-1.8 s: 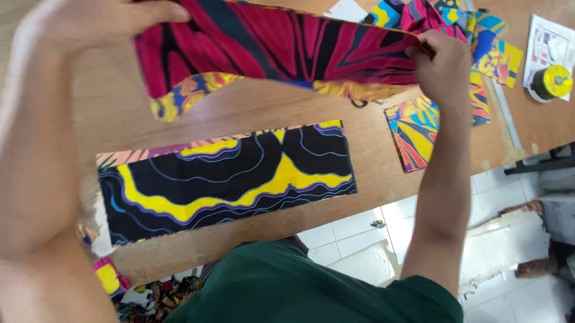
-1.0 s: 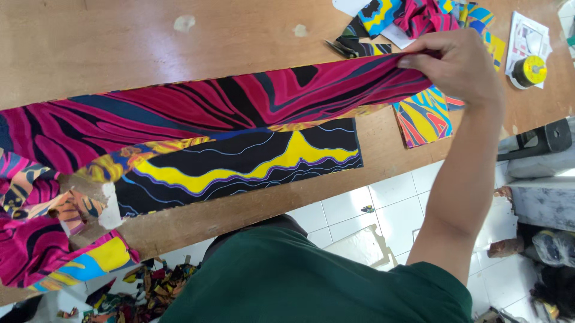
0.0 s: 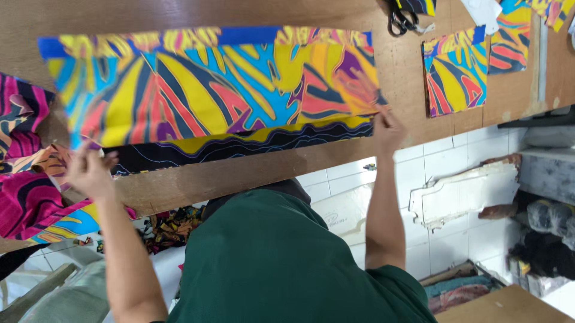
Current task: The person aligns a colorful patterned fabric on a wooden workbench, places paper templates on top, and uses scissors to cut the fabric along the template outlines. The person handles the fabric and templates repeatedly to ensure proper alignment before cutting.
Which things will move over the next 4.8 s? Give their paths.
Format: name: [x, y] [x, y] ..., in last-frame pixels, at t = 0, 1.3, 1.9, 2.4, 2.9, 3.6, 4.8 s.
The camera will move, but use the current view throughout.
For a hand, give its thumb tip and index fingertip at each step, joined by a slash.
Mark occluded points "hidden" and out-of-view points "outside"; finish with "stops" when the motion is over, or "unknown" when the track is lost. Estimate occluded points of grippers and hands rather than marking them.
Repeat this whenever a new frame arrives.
long multicolored patterned fabric with magenta underside: [220, 88] [233, 121] [238, 115] [254, 69] [233, 101] [233, 98] [228, 108]
left hand: [92, 149]/[91, 139] [106, 181]/[95, 182] [98, 163]/[101, 165] unknown
right hand: [379, 113]/[379, 103] [340, 125]/[347, 118] [339, 117]/[348, 117] [341, 120]/[346, 124] [339, 109]/[345, 111] [379, 85]/[384, 96] [371, 103]/[374, 112]

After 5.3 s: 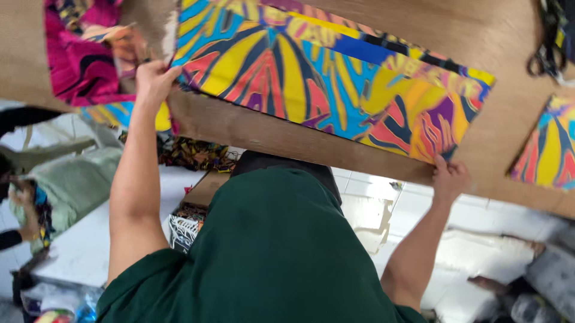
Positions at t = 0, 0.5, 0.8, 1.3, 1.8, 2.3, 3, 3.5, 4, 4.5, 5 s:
left hand: [181, 65]/[177, 73] [180, 68]/[175, 68] [179, 67]/[171, 63] [302, 84]/[306, 55] [250, 48]/[240, 17] [253, 52]/[239, 21] [407, 149]/[421, 134] [455, 177]/[465, 164] [488, 185]/[495, 172] [505, 183]/[511, 175] [470, 154]/[470, 150]
right hand: [439, 151]/[447, 158] [440, 151]/[445, 159] [450, 156]/[453, 163] [372, 116]/[394, 94] [460, 155]/[491, 151] [478, 169]/[495, 164] outside outside outside outside [493, 164]/[490, 158]

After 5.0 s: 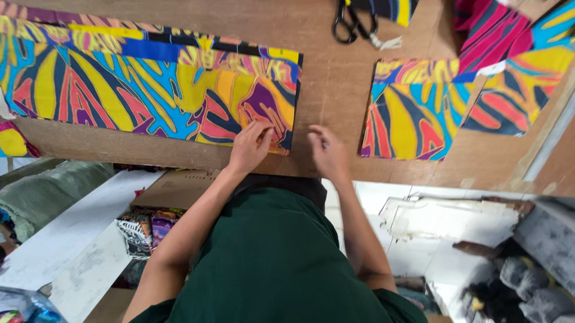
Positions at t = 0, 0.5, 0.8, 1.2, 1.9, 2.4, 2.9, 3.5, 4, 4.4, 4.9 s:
long multicolored patterned fabric with magenta underside: [139, 90] [144, 88] [151, 85] [153, 90] [155, 88] [154, 86] [154, 90] [159, 94] [161, 99] stops
small white tailor's chalk: hidden hidden hidden hidden hidden hidden [309, 139] [298, 110] [269, 95] [299, 109] hidden
left hand: [272, 130]/[270, 127] [279, 130]/[271, 124] [275, 125]/[271, 125] [276, 127]/[271, 127] [276, 122]/[272, 126] [273, 121]/[267, 127] [276, 124]/[271, 126] [269, 132]/[268, 120] [267, 119]/[268, 94] [262, 121]/[264, 97] [168, 134]/[163, 122]
right hand: [312, 134]/[315, 127] [268, 148]/[273, 140] [278, 144]/[288, 140] [278, 141]/[286, 139] [278, 143]/[281, 143] [294, 142]/[294, 143] [306, 138]/[312, 130] [300, 114]/[299, 108] [280, 107]/[271, 93] [307, 113]/[300, 104] [219, 122]/[213, 115]

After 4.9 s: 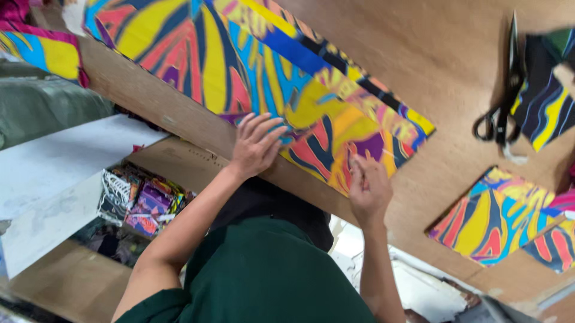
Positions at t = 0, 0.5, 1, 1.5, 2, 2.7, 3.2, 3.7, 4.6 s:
long multicolored patterned fabric with magenta underside: [265, 85] [265, 85] [265, 85] [265, 85] [284, 44] [275, 52] [274, 79] [270, 42] [273, 81]
small white tailor's chalk: hidden hidden hidden hidden hidden hidden hidden [228, 49] [317, 114]
left hand: [279, 139]/[284, 126] outside outside outside outside outside outside outside [212, 17]/outside
right hand: [356, 164]/[357, 156] [237, 43]/[234, 41] outside outside outside outside [140, 42]/[127, 16] [228, 52]/[231, 42] [311, 115]/[318, 107]

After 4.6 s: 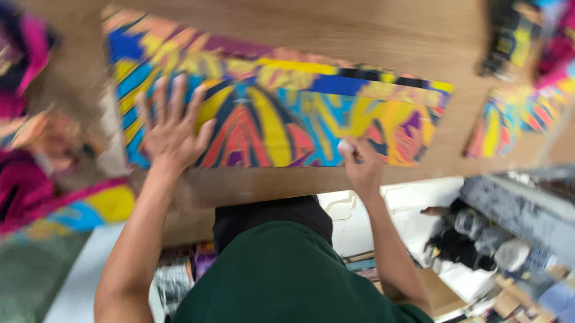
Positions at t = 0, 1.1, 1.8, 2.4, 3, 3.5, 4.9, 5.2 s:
magenta and black fabric scrap: [557, 38] outside outside outside outside outside hidden hidden
white paper collar template with angular ends: hidden hidden [542, 49] outside [441, 76] [525, 40] [298, 141] [299, 143]
curved white paper template with rounded ends: hidden [541, 70] [561, 62] outside [462, 88] [527, 55] [513, 116] [513, 116]
left hand: [211, 123]/[199, 90] [421, 221]/[425, 211] outside [537, 252]/[539, 242] [415, 231]/[418, 218] [392, 229]/[392, 215] [216, 148]/[210, 143] [215, 151]/[207, 146]
right hand: [340, 150]/[341, 141] [556, 90]/[568, 81] [544, 74]/outside outside [466, 109]/[462, 104] [550, 85]/[545, 85] [392, 155]/[392, 159] [390, 152]/[392, 156]

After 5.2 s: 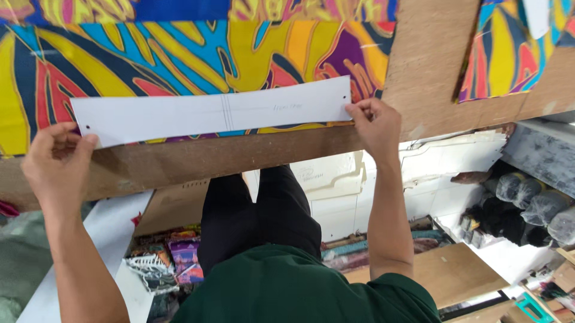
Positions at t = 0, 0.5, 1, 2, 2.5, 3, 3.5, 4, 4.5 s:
white paper collar template with angular ends: [220, 113] [220, 122] [225, 121] [236, 125] [236, 125] [236, 125] [236, 125] [236, 125] [234, 131]
curved white paper template with rounded ends: [536, 13] [536, 13] [536, 13] outside [284, 91] [208, 94] [223, 90] outside outside
left hand: [91, 141]/[76, 136] [90, 146]/[74, 143] [91, 150]/[77, 151] [180, 144]/[180, 133] [158, 138]/[116, 113] [71, 97]/[57, 89] [52, 99]/[24, 87] [102, 154]/[58, 157] outside
right hand: [348, 106]/[354, 111] [348, 109]/[356, 113] [355, 106]/[365, 111] outside [253, 110]/[258, 104] [350, 67]/[358, 68] [361, 58]/[368, 55] [377, 28]/[392, 22] [325, 121]/[351, 112]

